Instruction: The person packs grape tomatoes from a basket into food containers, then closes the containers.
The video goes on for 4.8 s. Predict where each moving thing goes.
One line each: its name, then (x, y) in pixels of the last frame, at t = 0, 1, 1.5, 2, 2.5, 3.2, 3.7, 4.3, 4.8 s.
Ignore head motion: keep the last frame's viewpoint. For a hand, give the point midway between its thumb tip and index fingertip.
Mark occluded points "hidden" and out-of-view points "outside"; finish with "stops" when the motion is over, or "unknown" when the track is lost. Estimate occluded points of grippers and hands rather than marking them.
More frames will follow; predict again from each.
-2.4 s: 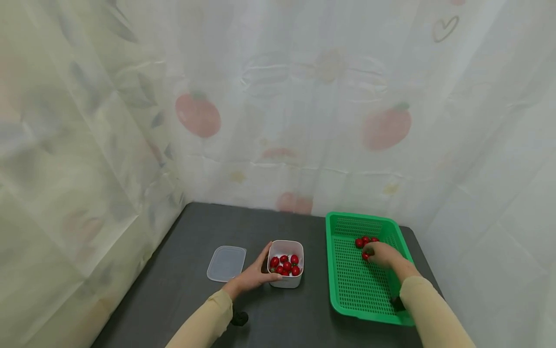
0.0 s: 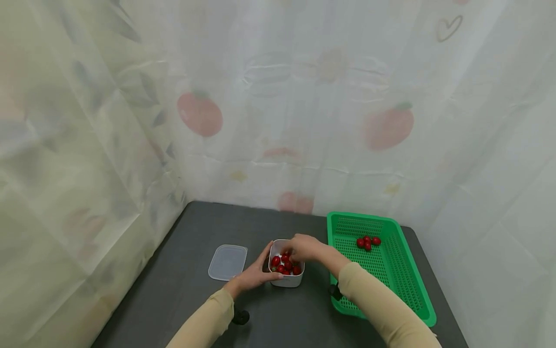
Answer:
right hand: (280, 258) (285, 265) (302, 246) (336, 241) (356, 240) (365, 249) (361, 251) stops

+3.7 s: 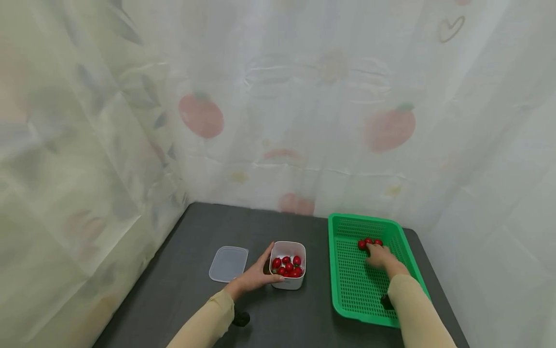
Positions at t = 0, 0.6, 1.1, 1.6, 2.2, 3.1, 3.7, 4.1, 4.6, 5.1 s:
red grape tomato: (368, 248) (366, 251) (363, 253) (362, 256) (362, 259) (358, 235) (332, 230) (317, 234) (300, 241) (287, 252)
right hand: (362, 253) (363, 254) (365, 255) (359, 258) (356, 263) (351, 237) (326, 233) (310, 237) (293, 244) (281, 254)

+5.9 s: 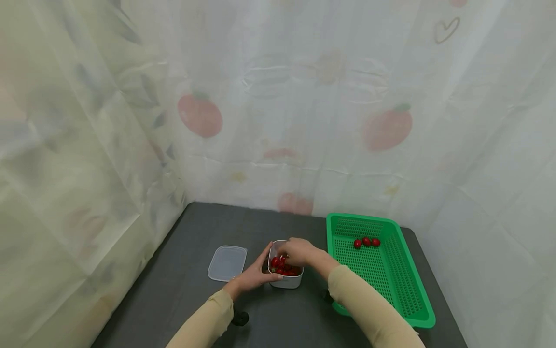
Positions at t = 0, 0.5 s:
right hand: (276, 261) (284, 252)

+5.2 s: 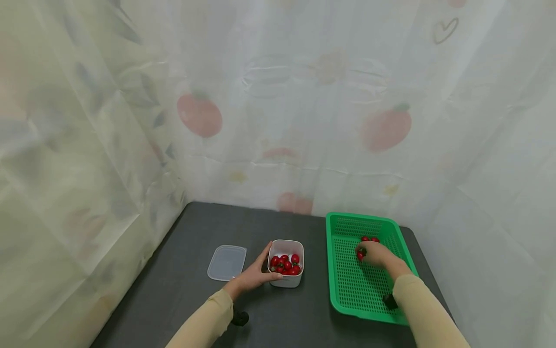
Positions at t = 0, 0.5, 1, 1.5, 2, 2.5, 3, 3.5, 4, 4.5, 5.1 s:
red grape tomato: (361, 255) (352, 240) (329, 237) (307, 238) (285, 266) stops
right hand: (355, 258) (344, 242) (322, 238) (300, 241) (287, 247) (289, 246) (319, 239) (344, 236) (358, 241) (358, 248) (355, 249)

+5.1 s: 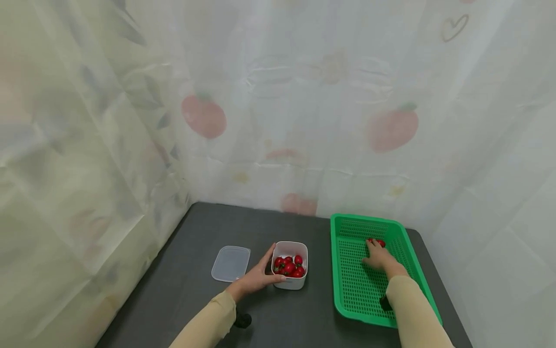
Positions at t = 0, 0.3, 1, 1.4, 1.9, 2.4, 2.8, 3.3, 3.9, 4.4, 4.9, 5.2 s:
red grape tomato: (370, 242) (370, 241) (366, 244) (362, 246) (361, 252) (360, 256) (360, 257) (359, 251) (344, 236) (318, 238) (303, 248) (300, 250)
right hand: (360, 251) (359, 250) (364, 249) (359, 250) (355, 256) (354, 255) (355, 259) (351, 253) (336, 238) (310, 240) (296, 250) (292, 253)

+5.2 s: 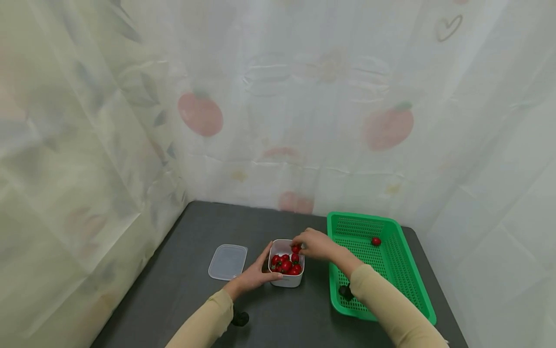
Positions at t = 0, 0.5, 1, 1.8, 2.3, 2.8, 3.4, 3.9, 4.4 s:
right hand: (289, 251) (288, 251) (294, 246) (348, 230) (364, 240) (365, 245) (367, 246) (371, 249) (370, 252)

